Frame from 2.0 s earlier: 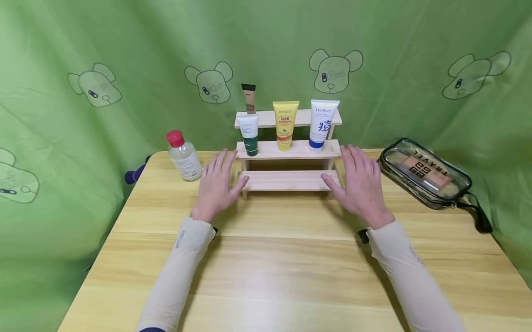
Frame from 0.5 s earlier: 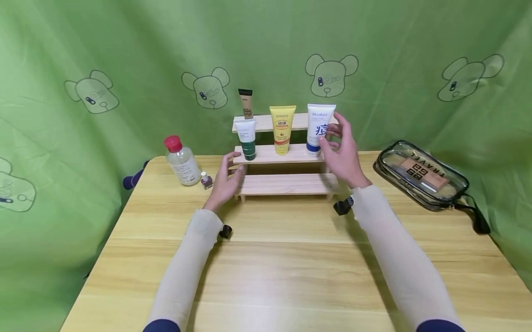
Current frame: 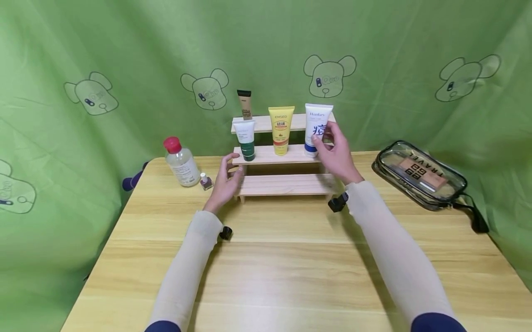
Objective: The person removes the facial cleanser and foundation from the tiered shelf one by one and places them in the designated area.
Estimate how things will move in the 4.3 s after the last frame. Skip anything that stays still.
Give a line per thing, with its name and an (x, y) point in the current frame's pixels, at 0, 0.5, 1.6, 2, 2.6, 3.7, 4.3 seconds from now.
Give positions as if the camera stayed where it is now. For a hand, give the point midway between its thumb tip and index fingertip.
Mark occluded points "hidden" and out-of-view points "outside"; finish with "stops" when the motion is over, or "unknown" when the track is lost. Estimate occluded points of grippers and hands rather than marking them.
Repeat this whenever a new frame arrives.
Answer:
white and blue cleanser tube: (317, 127) (322, 129) (353, 152) (357, 168) (352, 192) (347, 201) (347, 201)
right hand: (328, 130) (332, 131) (364, 153) (369, 168) (367, 184) (365, 181) (338, 143)

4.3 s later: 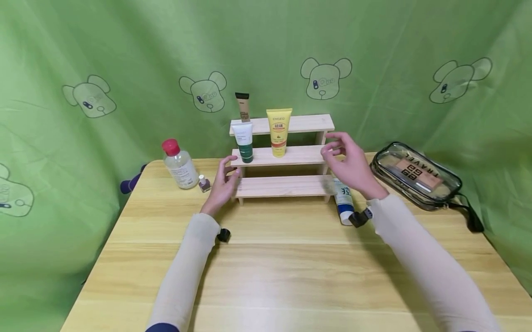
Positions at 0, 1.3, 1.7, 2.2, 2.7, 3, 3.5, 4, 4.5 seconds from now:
yellow cleanser tube: (279, 132) (279, 133) (279, 133) (289, 137) (312, 143) (325, 142) (346, 149) (361, 161) (368, 181)
right hand: (335, 144) (293, 131) (293, 132) (302, 136) (325, 139) (337, 140) (358, 148) (373, 159) (380, 178)

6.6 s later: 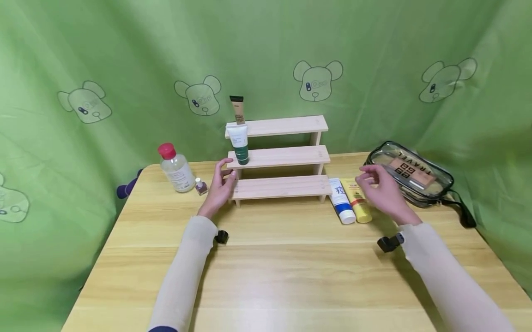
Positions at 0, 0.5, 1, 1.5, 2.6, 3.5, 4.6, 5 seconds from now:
white and green cleanser tube: (239, 145) (239, 145) (239, 145) (239, 145) (241, 146) (259, 147) (317, 149) (336, 152)
right hand: (369, 173) (324, 158) (294, 149) (269, 142) (254, 145) (272, 146) (329, 148) (349, 151)

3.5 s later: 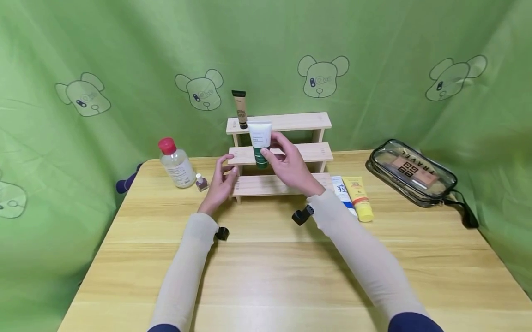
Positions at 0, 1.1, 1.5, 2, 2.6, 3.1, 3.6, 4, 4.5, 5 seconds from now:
white and green cleanser tube: (261, 144) (321, 147) (340, 150) (357, 160) (371, 173) (378, 188) (377, 197) (377, 201) (374, 197) (374, 197)
right hand: (275, 144) (333, 146) (353, 150) (370, 158) (385, 171) (392, 185) (392, 190) (394, 191) (398, 187) (380, 172)

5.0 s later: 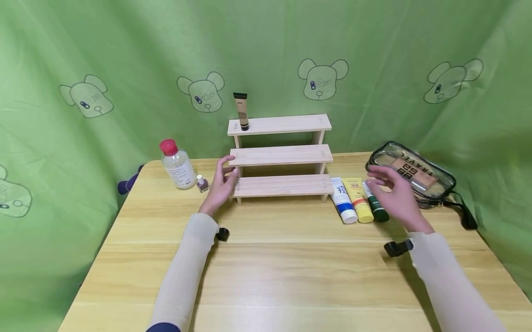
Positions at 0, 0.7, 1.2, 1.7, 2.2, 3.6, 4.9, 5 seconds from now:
beige foundation tube with black cap: (242, 111) (242, 111) (242, 111) (242, 111) (242, 111) (245, 112) (275, 142) (279, 145)
right hand: (380, 173) (341, 145) (315, 130) (293, 122) (273, 116) (258, 111) (288, 142) (292, 145)

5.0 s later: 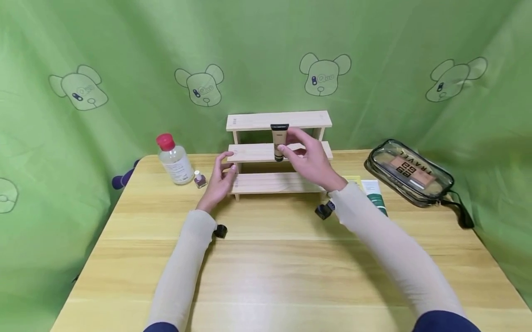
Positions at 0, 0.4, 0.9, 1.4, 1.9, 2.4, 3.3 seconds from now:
beige foundation tube with black cap: (279, 142) (300, 158) (315, 174) (328, 199) (344, 222) (353, 231) (356, 245)
right hand: (292, 142) (312, 158) (327, 174) (341, 199) (356, 221) (363, 227) (367, 236)

